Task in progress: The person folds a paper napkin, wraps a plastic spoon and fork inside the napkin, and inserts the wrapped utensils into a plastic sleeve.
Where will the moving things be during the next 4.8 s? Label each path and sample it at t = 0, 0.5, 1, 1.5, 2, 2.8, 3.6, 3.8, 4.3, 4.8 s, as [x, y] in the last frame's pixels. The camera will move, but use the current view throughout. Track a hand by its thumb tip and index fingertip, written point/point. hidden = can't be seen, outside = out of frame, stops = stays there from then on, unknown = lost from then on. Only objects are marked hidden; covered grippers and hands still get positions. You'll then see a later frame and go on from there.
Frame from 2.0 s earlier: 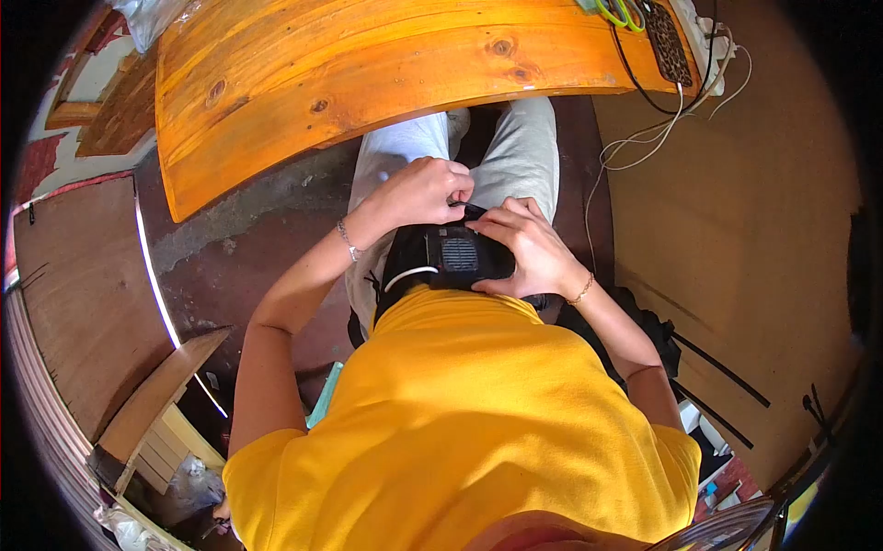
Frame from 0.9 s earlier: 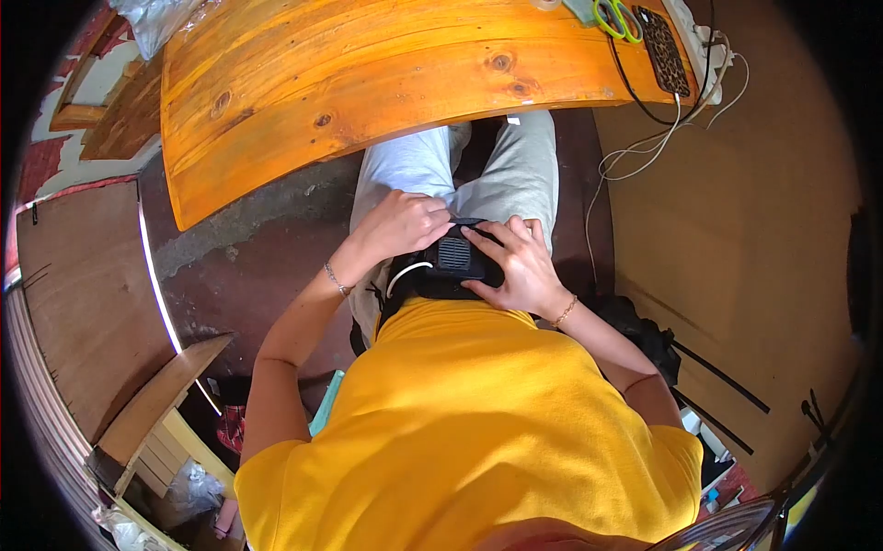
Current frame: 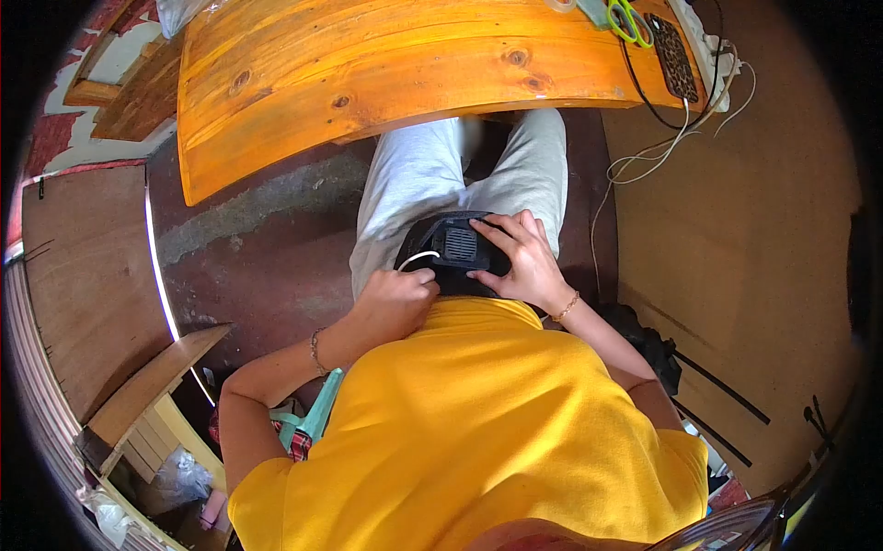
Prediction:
left hand: [429, 301]/[430, 293] [445, 296]/[449, 284] [464, 187]/[471, 170] [497, 223]/[506, 218] [440, 47]/[472, 57] [404, 59]/[431, 67] [330, 6]/[341, 3] [340, 11]/[342, 9] [357, 14]/[352, 17] [357, 20]/[354, 20]
right hand: [481, 275]/[479, 224] [489, 275]/[478, 239] [562, 158]/[564, 138] [616, 22]/[613, 12] outside outside unknown

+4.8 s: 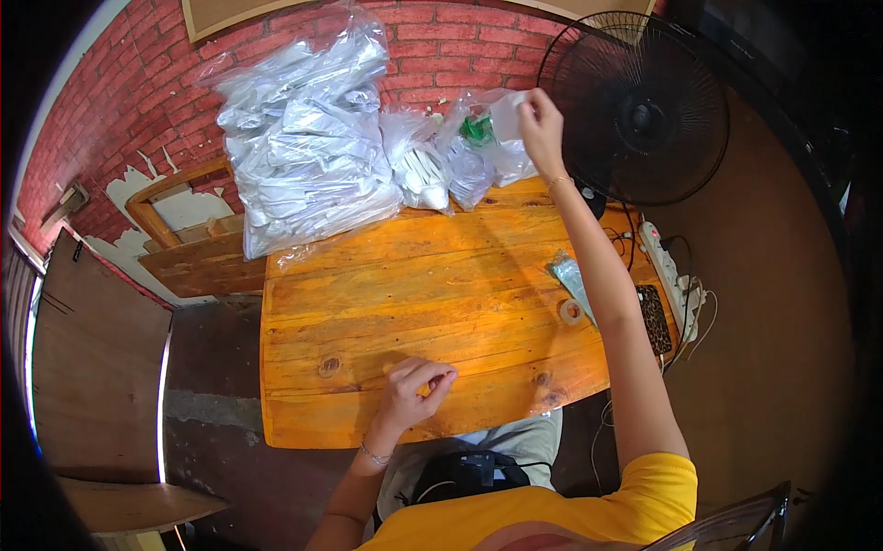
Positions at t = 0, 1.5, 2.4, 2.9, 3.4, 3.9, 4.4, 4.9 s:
white paper napkin: [508, 116] [463, 263] [467, 271] [479, 273] [468, 290] [446, 272] [437, 279] [462, 300]
left hand: [449, 375]/[448, 375] [379, 253]/[359, 232] [343, 268]/[334, 260] [360, 252]/[351, 251] [454, 293]/[432, 289] [454, 289]/[438, 266] [443, 290]/[446, 282] [490, 347]/[466, 304]
right hand: [521, 103]/[522, 110] [487, 225]/[487, 236] [496, 229]/[492, 238] [504, 234]/[505, 246] [481, 252]/[480, 259] [462, 251]/[459, 263] [476, 217]/[472, 220] [509, 141]/[514, 140]

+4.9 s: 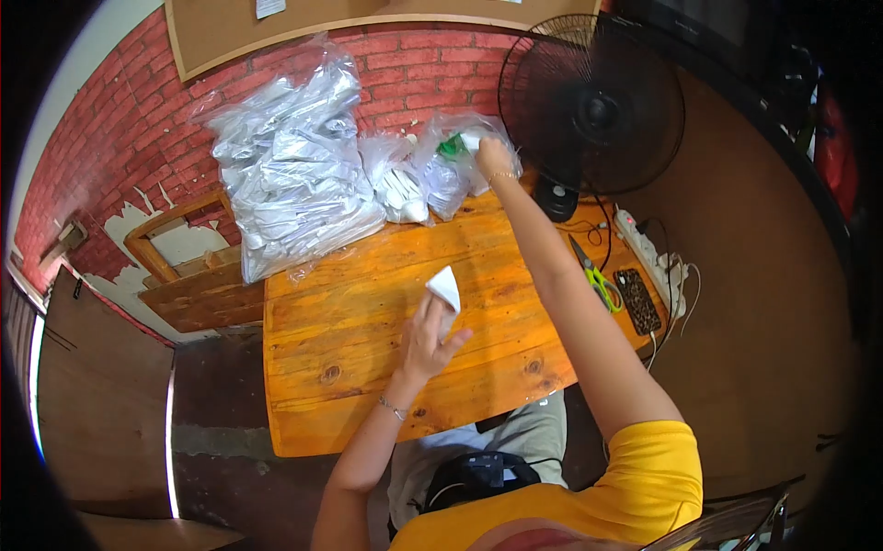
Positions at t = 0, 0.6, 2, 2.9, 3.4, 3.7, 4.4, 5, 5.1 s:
white paper napkin: [444, 292] [474, 302] [440, 295] [415, 276] [416, 269] [410, 264] [407, 274] [428, 294] [430, 295]
white paper napkin: hidden hidden [518, 331] [476, 291] [472, 304] [470, 300] [468, 278] hidden hidden
left hand: [473, 330]/[449, 297] [483, 330]/[461, 317] [434, 298]/[442, 303] [407, 265]/[414, 262] [409, 271]/[404, 265] [414, 269]/[387, 256] [415, 279]/[417, 266] stops
right hand: [478, 151]/[483, 150] [480, 154]/[481, 154] [471, 299]/[462, 270] [444, 262]/[439, 267] [458, 260]/[451, 265] [457, 258]/[450, 263] [457, 226]/[448, 228] [433, 242]/[438, 243] [438, 237]/[438, 243]

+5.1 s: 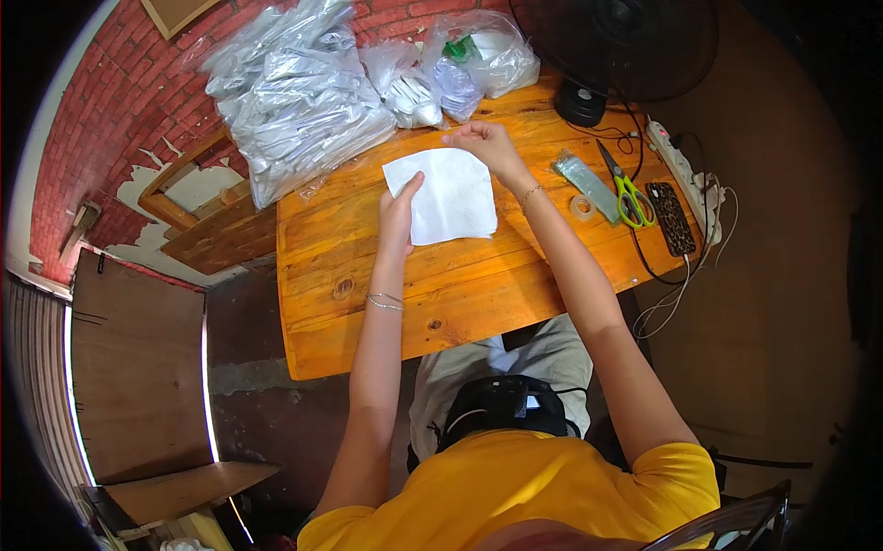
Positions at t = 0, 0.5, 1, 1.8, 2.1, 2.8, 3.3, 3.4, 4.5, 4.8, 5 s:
white paper napkin: [441, 197] [432, 198] [418, 201] [418, 198] [407, 195] [392, 169] [411, 182] [412, 183] [449, 212] [446, 189] [440, 189]
white paper napkin: hidden hidden hidden [447, 244] [451, 253] [456, 45] [485, 38] [483, 37] hidden hidden hidden
left hand: [422, 175]/[427, 173] [408, 177]/[424, 173] [399, 184]/[406, 181] [395, 175]/[403, 183] [389, 176]/[396, 175] [369, 174]/[378, 171] [409, 174]/[410, 168] [409, 174]/[411, 170] [435, 172]/[433, 177] [415, 158]/[429, 156] [411, 158]/[426, 157]
right hand: [448, 136]/[450, 143] [450, 145]/[440, 178] [440, 158]/[433, 171] [438, 182]/[445, 177] [439, 223]/[449, 177] [481, 51]/[479, 47] [485, 52]/[498, 44] [482, 51]/[492, 44] [467, 188]/[463, 165] [467, 175]/[453, 159] [471, 171]/[455, 163]

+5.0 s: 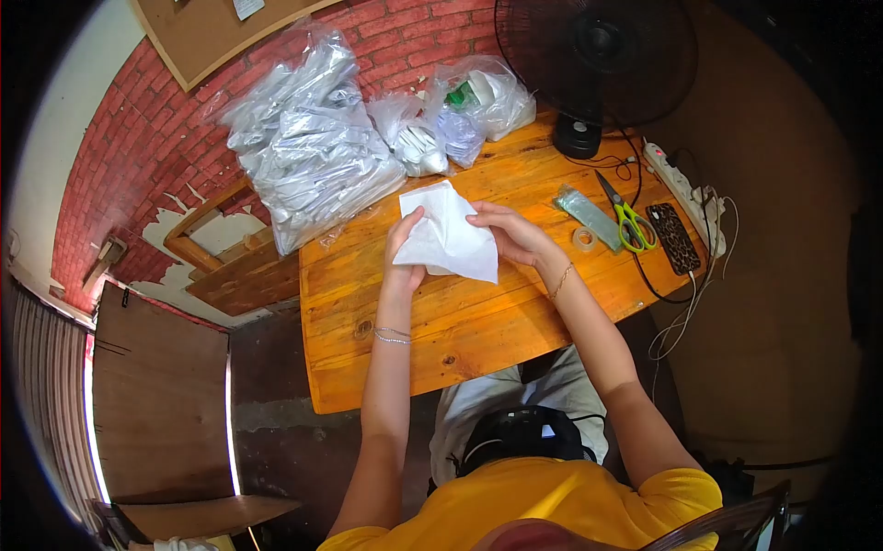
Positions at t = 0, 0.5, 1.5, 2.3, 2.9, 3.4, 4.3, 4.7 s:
white paper napkin: [446, 234] [449, 264] [451, 270] [477, 248] [458, 265] [435, 245] [415, 242] [429, 243]
left hand: [417, 208]/[431, 205] [422, 248]/[431, 253] [417, 255]/[395, 237] [454, 248]/[449, 233] [455, 257]/[442, 236] [431, 236]/[422, 216] [421, 240]/[415, 219] [423, 241]/[416, 220]
right hand: [471, 216]/[457, 209] [474, 232]/[478, 232] [478, 235]/[487, 213] [494, 209]/[511, 206] [487, 231]/[477, 223] [447, 159]/[447, 157] [464, 115]/[468, 109] [501, 109]/[503, 110]

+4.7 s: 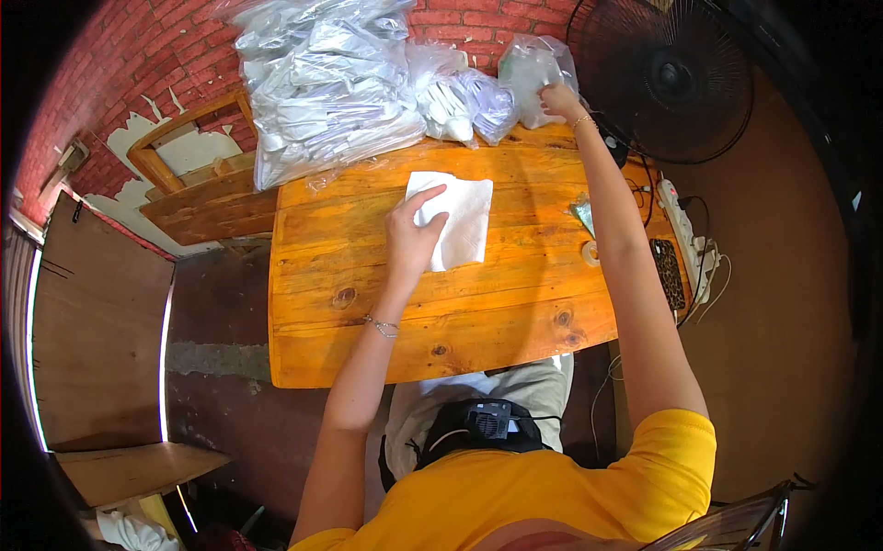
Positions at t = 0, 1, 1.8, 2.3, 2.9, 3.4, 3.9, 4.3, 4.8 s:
white paper napkin: [451, 219] [461, 229] [456, 228] [468, 233] [458, 228] [490, 253] [480, 267] [475, 268] [473, 283]
white plastic spoon: hidden hidden hidden hidden [561, 203] [556, 239] [538, 234] [543, 230] [548, 240]
left hand: [445, 215]/[443, 189] [454, 225]/[456, 198] [461, 231]/[461, 202] [461, 227]/[469, 202] [473, 235]/[449, 194] [496, 265]/[460, 207] [486, 273]/[466, 232] [492, 275]/[482, 241] [487, 289]/[477, 264]
right hand: [542, 98]/[541, 99] [483, 90]/[486, 88] [455, 93]/[460, 89] [486, 67]/[482, 64] [603, 244]/[598, 234] [543, 273]/[525, 255] [509, 272]/[506, 253] [502, 275]/[522, 249] [509, 285]/[515, 283]

